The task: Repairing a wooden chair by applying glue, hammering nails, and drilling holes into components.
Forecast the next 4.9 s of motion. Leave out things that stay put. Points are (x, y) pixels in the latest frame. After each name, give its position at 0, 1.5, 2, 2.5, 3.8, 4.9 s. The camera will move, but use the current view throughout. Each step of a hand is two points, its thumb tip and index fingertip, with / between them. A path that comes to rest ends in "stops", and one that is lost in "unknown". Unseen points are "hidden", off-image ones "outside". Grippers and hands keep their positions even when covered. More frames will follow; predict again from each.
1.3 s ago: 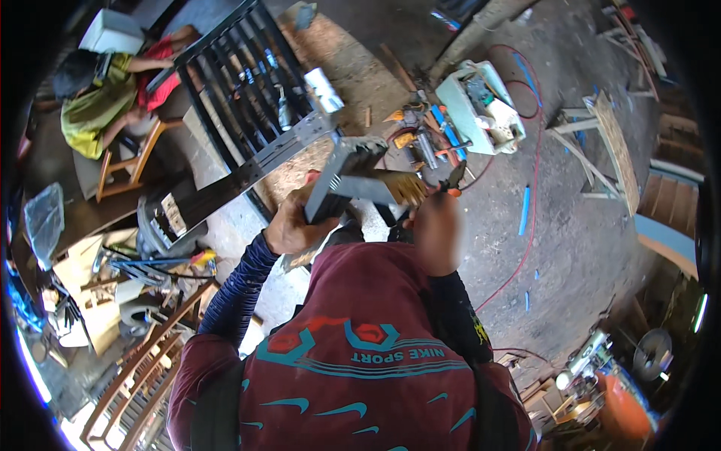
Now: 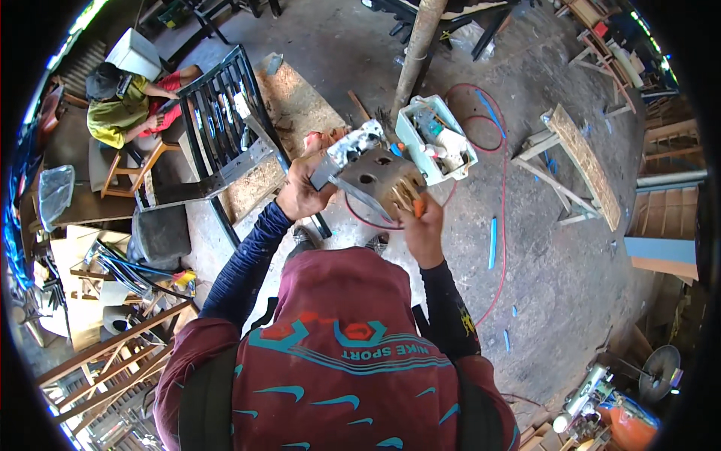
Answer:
dark grooved wooden chair part with holes: (366, 175) (369, 228) (365, 217) (373, 219) (345, 227) (352, 238)
orange-handled pliers: (415, 203) (433, 229) (416, 231) stops
yellow cordless drill: (360, 151) (360, 151) (360, 151) (360, 151) (360, 151) (394, 174)
left hand: (339, 180)/(347, 149) (375, 227)/(375, 229) (370, 209)/(376, 211) (377, 215)/(384, 211) (350, 222)/(349, 227) (355, 234)/(356, 239)
right hand: (400, 197)/(397, 193) (431, 237)/(440, 235) (418, 205)/(423, 202) (388, 191)/(386, 183) (384, 195)/(385, 193) (389, 184)/(389, 180)

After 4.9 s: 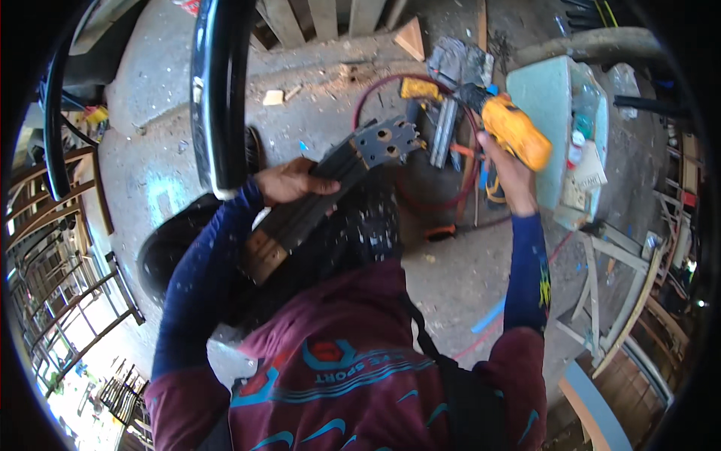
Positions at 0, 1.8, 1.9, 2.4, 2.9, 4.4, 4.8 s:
dark grooved wooden chair part with holes: (327, 189) (344, 158) (346, 157) (349, 158) (349, 157) (352, 161) (333, 185)
yellow cordless drill: (509, 132) (456, 223) (469, 206) (461, 172) (452, 124) (446, 116) (444, 115)
left hand: (341, 189)/(334, 196) (348, 180)/(320, 164) (347, 183)/(320, 164) (346, 185)/(325, 168) (349, 183)/(329, 167) (348, 183)/(327, 168) (346, 179)/(348, 165)
right hand: (482, 139)/(485, 133) (436, 235)/(436, 223) (440, 220)/(439, 214) (438, 195)/(444, 203) (439, 159)/(447, 162) (446, 153)/(449, 157) (445, 153)/(449, 157)

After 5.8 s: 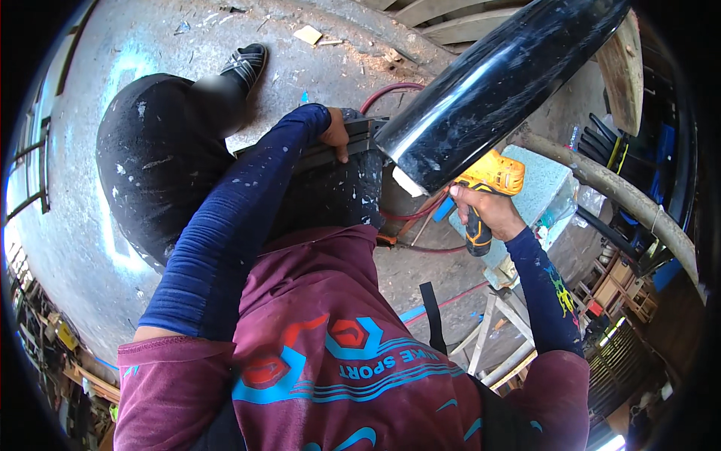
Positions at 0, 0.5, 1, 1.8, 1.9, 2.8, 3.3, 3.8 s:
dark grooved wooden chair part with holes: (354, 138) (353, 136) (351, 142) (339, 150) stops
yellow cordless drill: (491, 176) (497, 174) (510, 193) (480, 156) (480, 155) (481, 157) (481, 139) (479, 139)
right hand: (452, 187)/(454, 195) (460, 180)/(460, 187) (457, 190)/(451, 195) (472, 189)/(467, 186) (466, 189)/(463, 186) (482, 177)/(476, 185) (502, 145)/(496, 154) (500, 142)/(494, 151)

